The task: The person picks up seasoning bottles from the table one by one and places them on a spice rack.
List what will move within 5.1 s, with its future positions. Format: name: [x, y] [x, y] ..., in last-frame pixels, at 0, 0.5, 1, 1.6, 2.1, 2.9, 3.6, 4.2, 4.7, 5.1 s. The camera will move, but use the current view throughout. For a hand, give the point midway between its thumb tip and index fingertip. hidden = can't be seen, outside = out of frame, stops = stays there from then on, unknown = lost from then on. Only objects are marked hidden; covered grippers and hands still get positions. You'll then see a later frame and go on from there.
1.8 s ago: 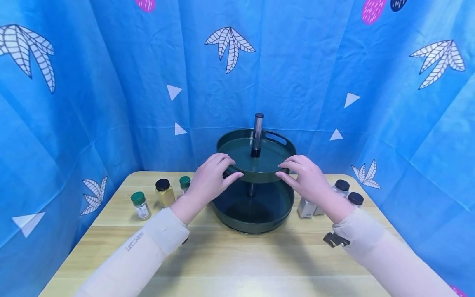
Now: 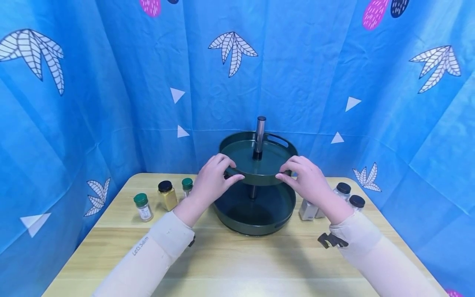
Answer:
left hand: [236, 173] [236, 173] [235, 171] [226, 170] [217, 171] [205, 175] [203, 181] [202, 184] stops

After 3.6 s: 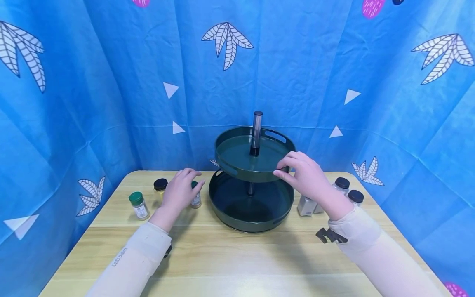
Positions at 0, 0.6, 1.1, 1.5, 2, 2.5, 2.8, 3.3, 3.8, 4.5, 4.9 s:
green-capped spice bottle with white label: [195, 196] [195, 196] [197, 196] [197, 196] [196, 197] [196, 199] [196, 194] [196, 188] [192, 173] [196, 157] [199, 143]
left hand: [199, 179] [199, 182] [197, 184] [197, 185] [196, 186] [197, 187] [197, 182] [198, 176] [196, 162] [200, 146] [202, 132]

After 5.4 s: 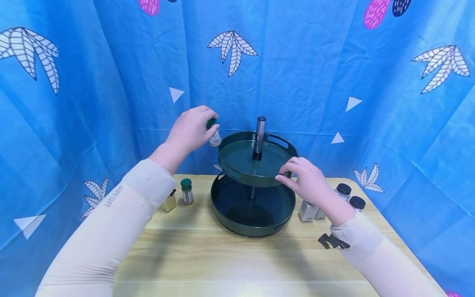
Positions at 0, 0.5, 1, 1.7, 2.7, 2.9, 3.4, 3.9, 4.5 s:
green-capped spice bottle with white label: [213, 134] [223, 129] [226, 134] [227, 139] stops
left hand: [215, 123] [224, 118] [225, 123] [229, 127] [231, 128] [232, 129] [230, 129] [226, 132] [218, 140]

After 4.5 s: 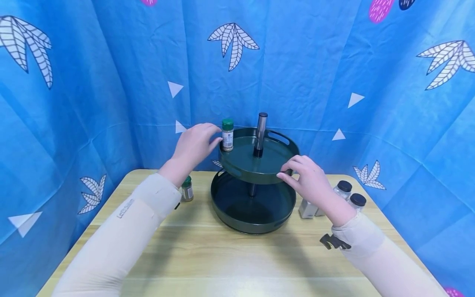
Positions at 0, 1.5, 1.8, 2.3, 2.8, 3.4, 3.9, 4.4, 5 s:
left hand: [218, 137] [199, 159] [198, 164] [194, 171] [191, 175] [189, 178] stops

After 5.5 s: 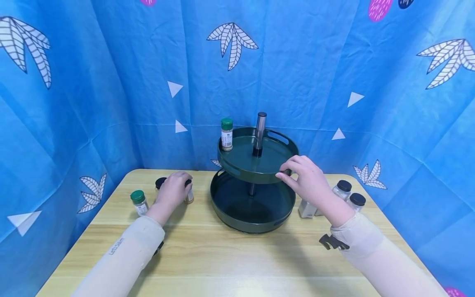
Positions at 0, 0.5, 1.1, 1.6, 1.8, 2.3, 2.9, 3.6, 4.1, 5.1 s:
green-capped bottle of brown seasoning: [189, 191] [188, 191] [190, 185] [192, 178] [191, 175] [194, 166] [203, 154] [203, 146] [206, 137] [221, 133]
left hand: [187, 181] [187, 179] [190, 174] [193, 169] [193, 166] [196, 156] [204, 143] [205, 134] [207, 125] [220, 120]

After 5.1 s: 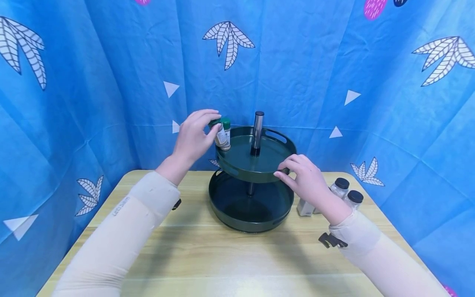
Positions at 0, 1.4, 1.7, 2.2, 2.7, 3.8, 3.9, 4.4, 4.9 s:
green-capped bottle of brown seasoning: [219, 134] [223, 142] stops
left hand: [218, 120] [224, 130] [224, 128] [224, 129] [224, 129] [213, 141] [212, 142] [206, 148] [197, 155]

